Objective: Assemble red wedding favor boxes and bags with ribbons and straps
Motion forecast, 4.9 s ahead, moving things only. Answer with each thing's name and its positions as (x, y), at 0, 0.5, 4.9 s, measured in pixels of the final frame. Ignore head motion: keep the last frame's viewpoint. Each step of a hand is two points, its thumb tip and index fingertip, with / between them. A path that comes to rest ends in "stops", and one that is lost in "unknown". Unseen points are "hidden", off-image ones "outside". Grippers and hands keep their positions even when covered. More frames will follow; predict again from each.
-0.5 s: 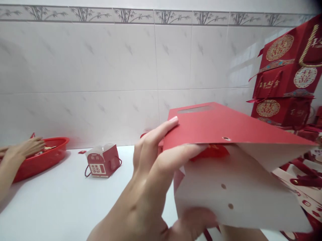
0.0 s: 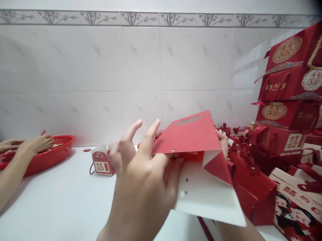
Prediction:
red paper favor bag with window: (199, 164) (190, 148) (188, 152)
left hand: (176, 163)/(177, 162) (163, 150)/(163, 153) (173, 162)/(175, 158)

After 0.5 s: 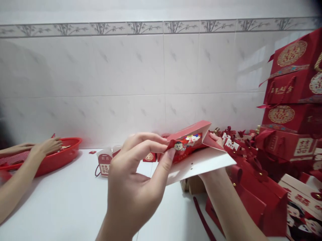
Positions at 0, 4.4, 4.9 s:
red paper favor bag with window: (196, 151) (194, 156) (192, 163)
left hand: (170, 154)/(170, 157) (179, 165)/(181, 161) (165, 173)/(175, 136)

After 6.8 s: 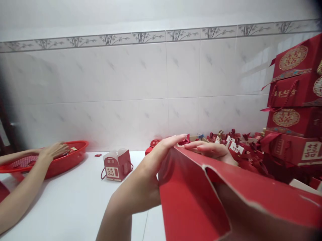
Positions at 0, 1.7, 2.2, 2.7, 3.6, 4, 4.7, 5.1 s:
red paper favor bag with window: (221, 197) (229, 180) (243, 197) (208, 142) (165, 188) (167, 192) (166, 196) (163, 198)
left hand: (188, 186)/(188, 141) (183, 160)/(185, 136) (193, 171)/(191, 140) (188, 164)/(173, 135) (158, 173)/(155, 167) (160, 175)/(158, 177) (155, 181)/(156, 179) (158, 174)/(157, 175)
right hand: (212, 160)/(198, 149) (216, 141)/(192, 132) (211, 141)/(197, 133) (210, 134)/(192, 127) (171, 176)/(171, 167) (175, 174)/(172, 170) (167, 174)/(168, 173) (162, 179)/(163, 177)

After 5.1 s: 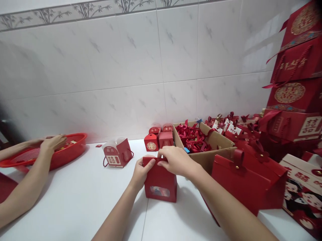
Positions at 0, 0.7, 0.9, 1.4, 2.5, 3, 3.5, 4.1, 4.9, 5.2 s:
red paper favor bag with window: (160, 179) (160, 178) (160, 177) (161, 177) (157, 178) (157, 179) (157, 179) (155, 178) (157, 160) (157, 160)
small red flower-shaped fastener tab: hidden hidden hidden hidden hidden hidden hidden (178, 123) (175, 180) (176, 182)
left hand: (155, 159)/(154, 160) (156, 159)/(153, 163) (155, 158)/(152, 163) (156, 158)/(153, 163) (156, 159)/(153, 164) (155, 160)/(151, 167) (155, 159)/(153, 165) (153, 158)/(153, 162) (173, 177)/(175, 172) (173, 181)/(177, 178)
right hand: (160, 163)/(160, 161) (199, 138)/(194, 136) (196, 133)/(189, 129) (188, 166)/(191, 162) (187, 145)/(191, 144) unknown

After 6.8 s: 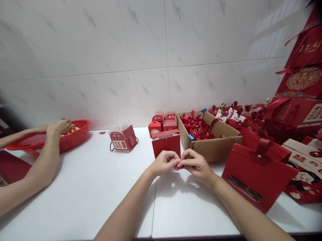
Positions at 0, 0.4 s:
left hand: (183, 161)/(179, 166) (150, 140)/(147, 136)

